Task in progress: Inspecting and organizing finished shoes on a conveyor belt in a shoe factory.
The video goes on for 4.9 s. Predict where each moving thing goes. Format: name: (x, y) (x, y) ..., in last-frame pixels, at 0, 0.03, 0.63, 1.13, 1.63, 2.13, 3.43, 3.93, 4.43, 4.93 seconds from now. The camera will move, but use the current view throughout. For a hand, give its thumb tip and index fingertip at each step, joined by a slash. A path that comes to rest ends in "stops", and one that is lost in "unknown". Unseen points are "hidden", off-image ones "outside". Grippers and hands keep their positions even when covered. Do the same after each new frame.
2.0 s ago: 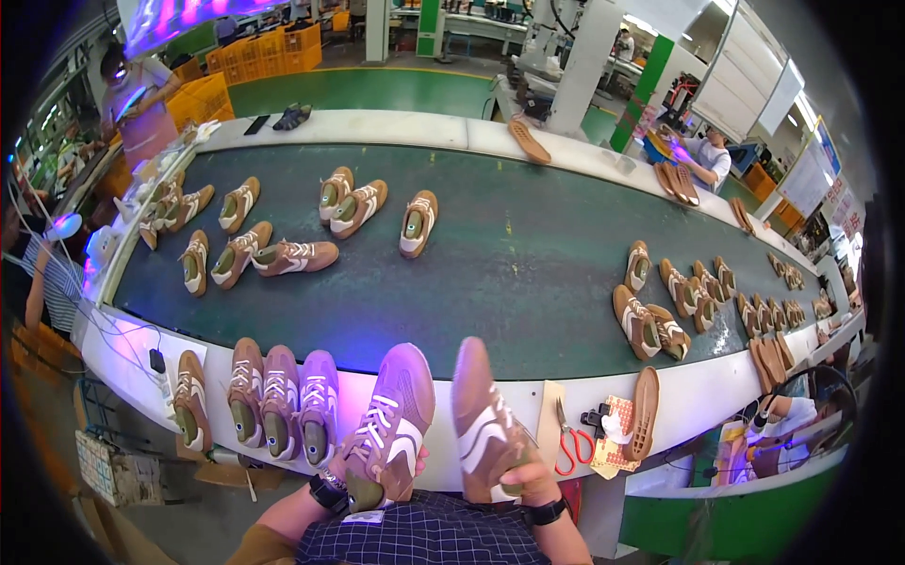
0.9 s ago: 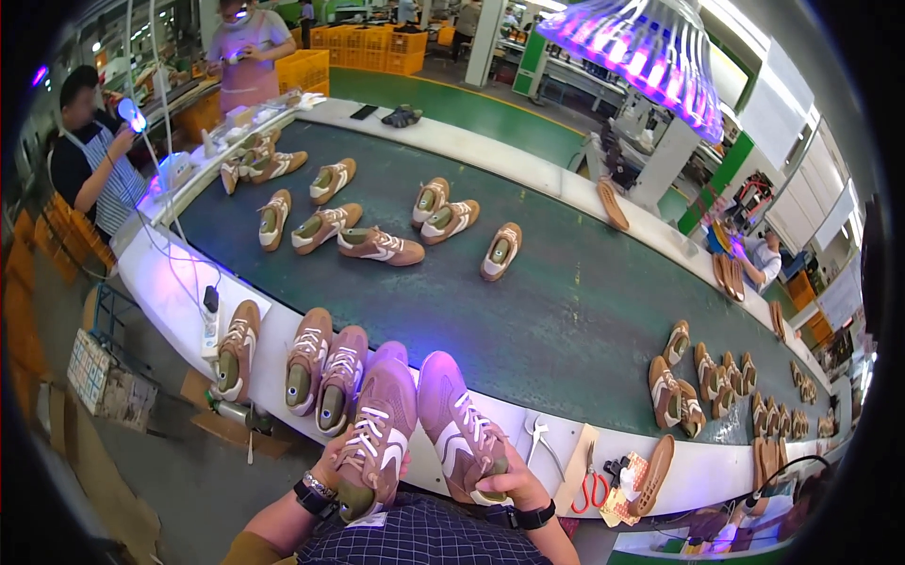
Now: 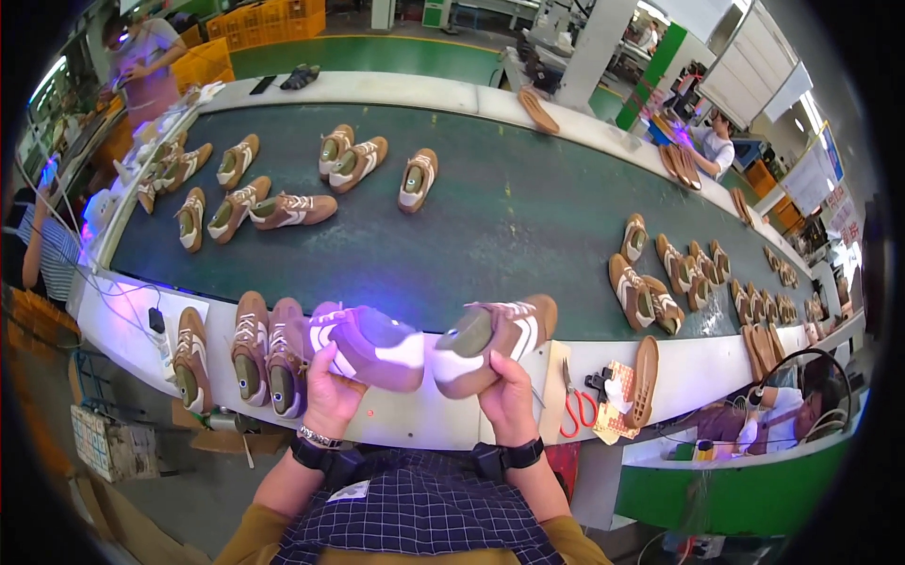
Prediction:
brown sneaker with white stripes: (492, 343) (496, 345) (502, 352) (498, 355) (506, 359) (493, 366) (489, 386) (479, 385) (476, 389) (485, 391)
brown sneaker with white stripes: (365, 347) (363, 344) (365, 347) (366, 350) (359, 353) (391, 367) (411, 383) stops
brown sneaker with white stripes: (325, 335) (325, 335) (325, 335) (325, 335) (325, 335) (325, 335) (324, 352) (334, 359) stops
left hand: (333, 345)/(350, 324) (333, 345)/(350, 327) (347, 347)/(358, 335) (347, 350)/(358, 339) (347, 358)/(350, 340) (360, 362)/(372, 348) (334, 395)/(323, 377) (268, 375)/(273, 375) (313, 389)/(274, 374) (269, 374)/(241, 358)
right hand: (493, 355)/(487, 331) (495, 356)/(490, 332) (497, 357)/(495, 339) (495, 361)/(491, 347) (494, 370)/(494, 351) (500, 374)/(489, 351) (509, 388)/(482, 377) (498, 387)/(472, 375) (495, 392)/(470, 379) (504, 396)/(482, 382)

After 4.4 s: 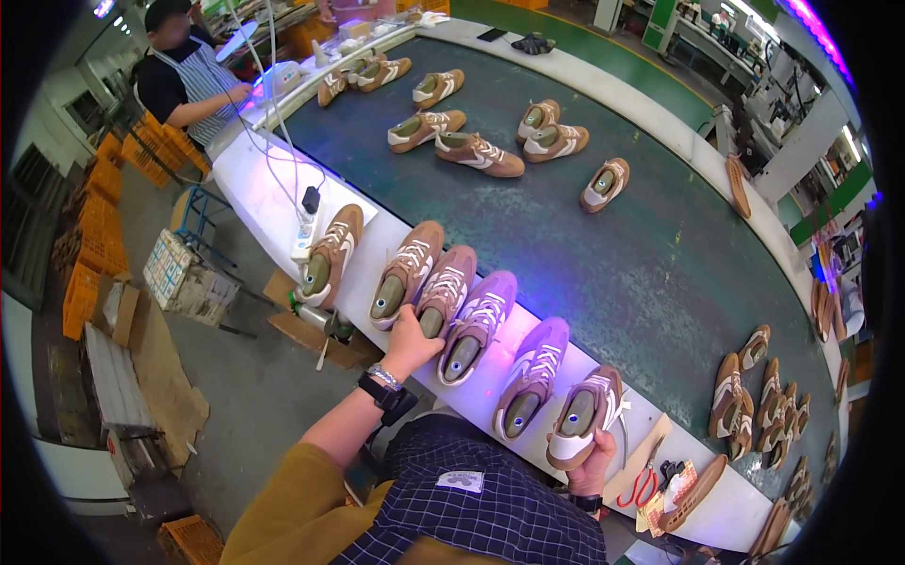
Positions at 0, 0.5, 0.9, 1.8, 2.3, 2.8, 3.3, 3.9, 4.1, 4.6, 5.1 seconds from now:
brown sneaker with white stripes: (585, 417) (588, 422) (584, 414) (625, 426) (613, 411) (584, 393) (587, 396) (615, 422) (609, 423) (605, 420) (605, 416)
brown sneaker with white stripes: (406, 273) (412, 270) (396, 271) (569, 376) (536, 364) (496, 363) (510, 360) (432, 287) (385, 296) stops
brown sneaker with white stripes: (443, 294) (447, 306) (447, 306) (447, 306) (447, 306) (447, 306) (447, 306) (447, 306) (447, 306) (450, 311) (515, 355)
left hand: (442, 338)/(409, 306) (410, 306)/(389, 278) (380, 300)/(390, 276) (503, 413)/(548, 355) (478, 413)/(509, 350) (452, 426)/(464, 350) (462, 416)/(479, 343) (418, 337)/(412, 285) (382, 324)/(365, 295) (440, 343)/(439, 308) (458, 403)/(489, 342)
right hand: (600, 429)/(584, 405) (602, 435)/(589, 412) (592, 442)/(579, 410) (642, 455)/(598, 406) (641, 424)/(566, 405) (596, 403)/(540, 402) (588, 401)/(542, 398) (620, 426)/(590, 409) (633, 428)/(585, 412) (636, 427)/(578, 408) (633, 436)/(570, 410)

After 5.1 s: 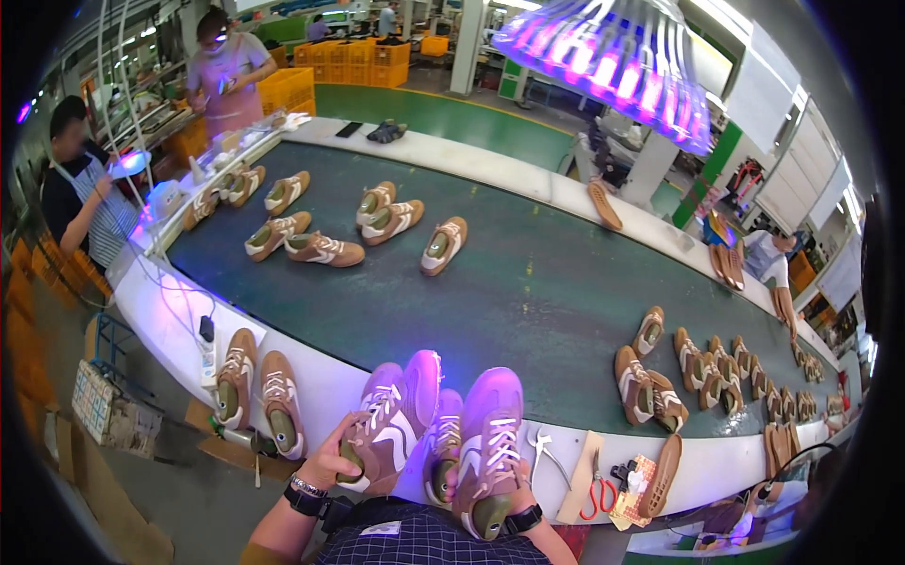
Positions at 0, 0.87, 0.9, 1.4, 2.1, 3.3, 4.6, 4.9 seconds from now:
brown sneaker with white stripes: (488, 452) (500, 461) (497, 462) (485, 465) (478, 459) (546, 426) (556, 439) (559, 442)
brown sneaker with white stripes: (392, 424) (327, 403) (326, 408) (333, 416) stops
brown sneaker with white stripes: (235, 377) (235, 377) (235, 377) (238, 378) (309, 410) (473, 432) (430, 418) (428, 419)
left hand: (352, 473)/(366, 418) (326, 439)/(314, 407) (323, 439)/(311, 409) (246, 403)/(224, 382) (290, 459)/(289, 405) (457, 413)/(481, 412) (428, 420)/(427, 403) (431, 426)/(428, 404)
right hand: (521, 460)/(455, 456) (525, 454)/(469, 459) (523, 454)/(468, 458) (515, 454)/(462, 461) (504, 453)/(457, 459) (568, 435)/(529, 418) (555, 442)/(545, 427) (552, 447)/(543, 433)

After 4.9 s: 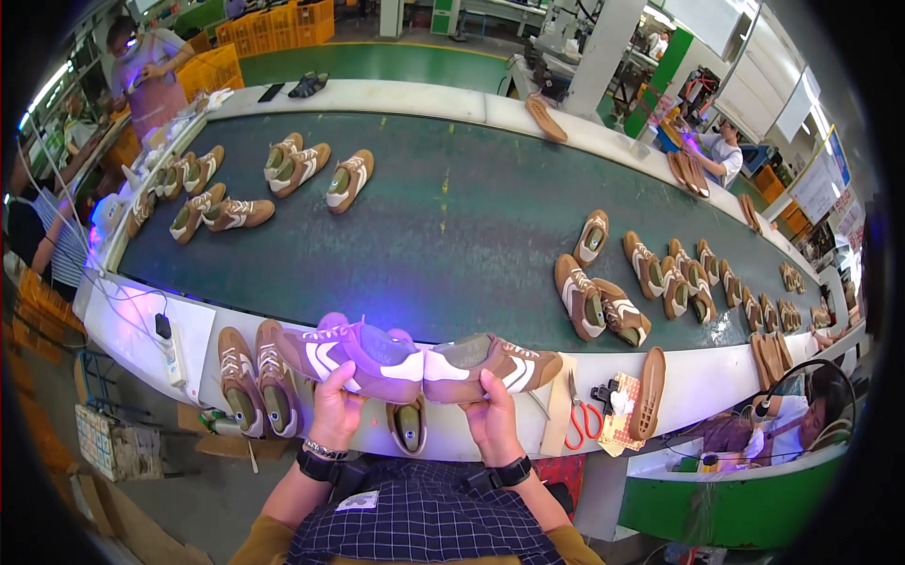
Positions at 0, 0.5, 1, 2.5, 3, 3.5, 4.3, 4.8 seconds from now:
brown sneaker with white stripes: (489, 367) (484, 369) (500, 380) (489, 379) (510, 361) (426, 184) stops
brown sneaker with white stripes: (351, 360) (374, 351) (402, 377) (373, 340) (359, 248) stops
brown sneaker with white stripes: (578, 297) (578, 297) (578, 297) (578, 297) (578, 297) (578, 297) (569, 298) (511, 322)
left hand: (350, 366)/(348, 344) (352, 359)/(374, 341) (379, 383)/(423, 395) (351, 329)/(378, 323) (313, 310)/(315, 306) (390, 393)/(390, 385) (483, 366)/(487, 359) (475, 332)/(485, 327)
right hand: (486, 374)/(477, 359) (506, 377)/(472, 361) (520, 394)/(468, 414) (513, 382)/(461, 401) (535, 351)/(489, 361) (469, 215)/(464, 220) (561, 311)/(577, 298) (541, 340)/(526, 318)

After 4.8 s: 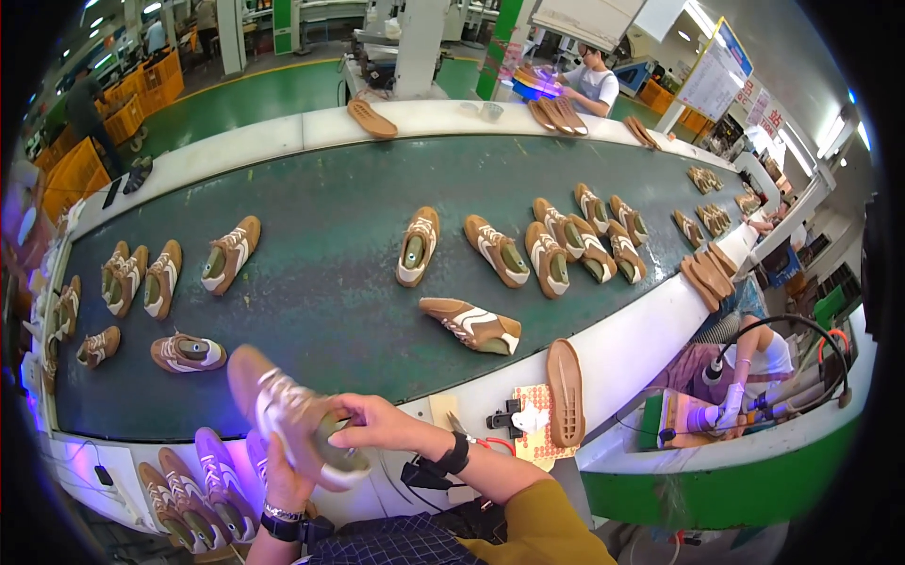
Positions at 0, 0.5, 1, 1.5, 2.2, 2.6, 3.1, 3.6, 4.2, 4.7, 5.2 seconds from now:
brown sneaker with white stripes: (294, 418) (277, 479) (277, 464) (280, 486) (265, 513) (264, 511) (267, 510) (276, 491) (258, 483) (235, 477) (248, 477)
brown sneaker with white stripes: (417, 246) (420, 245) (426, 248) (472, 448) (371, 489) (334, 500) (341, 492) (329, 484) (331, 462) (360, 444) (363, 448)
left hand: (273, 432)/(298, 413) (262, 498)/(280, 492) (253, 475)/(290, 460) (254, 484)/(307, 478) (254, 515)/(297, 515) (249, 512)/(295, 516) (264, 510)/(297, 504) (259, 493)/(282, 479) (239, 483)/(260, 456) (216, 480)/(225, 462) (229, 478)/(242, 463)
right hand: (337, 427)/(327, 396) (404, 255)/(437, 255) (431, 244)/(429, 241) (505, 523)/(459, 430) unknown

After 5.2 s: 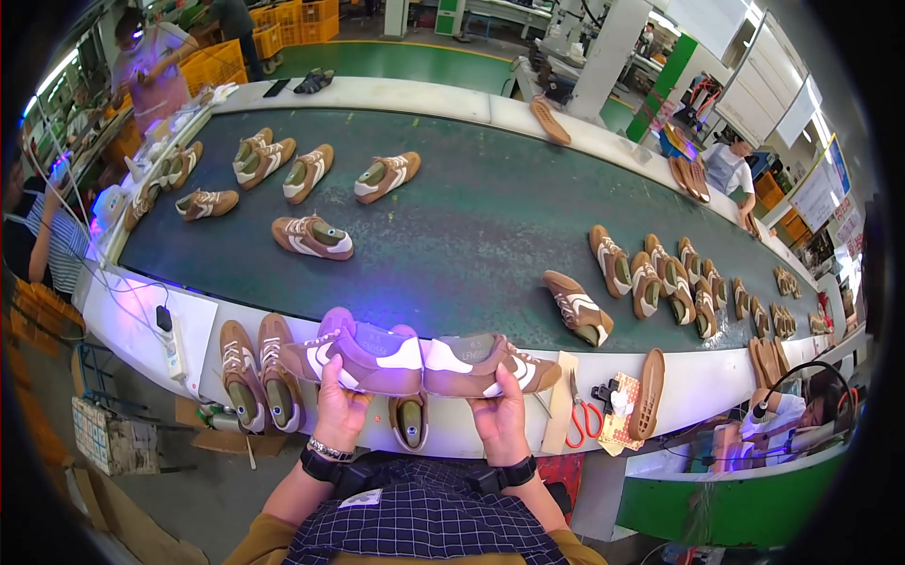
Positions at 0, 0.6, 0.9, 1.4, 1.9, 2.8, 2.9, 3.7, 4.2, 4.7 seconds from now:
brown sneaker with white stripes: (335, 322) (335, 322) (335, 322) (335, 322) (335, 322) (335, 322) (335, 322) (330, 362) stops
brown sneaker with white stripes: (355, 360) (358, 361) (358, 359) (389, 381) (374, 388) stops
brown sneaker with white stripes: (489, 366) (497, 368) (504, 366) (492, 391) (478, 403) (475, 403) (477, 402) (479, 399) stops
left hand: (335, 355)/(350, 348) (343, 357)/(353, 344) (347, 356)/(353, 342) (366, 369)/(387, 362) (353, 385)/(370, 385) (388, 419)/(352, 385) (385, 416)/(348, 385) (314, 387)/(312, 365) (299, 375)/(309, 365) (271, 384)/(276, 376)
right hand: (501, 367)/(495, 352) (503, 370)/(499, 355) (507, 369)/(504, 353) (513, 384)/(490, 375) (497, 398)/(476, 394) (494, 400)/(470, 398) (495, 400)/(473, 398) (500, 395)/(477, 394) (502, 399)/(480, 396) (507, 397)/(481, 394)

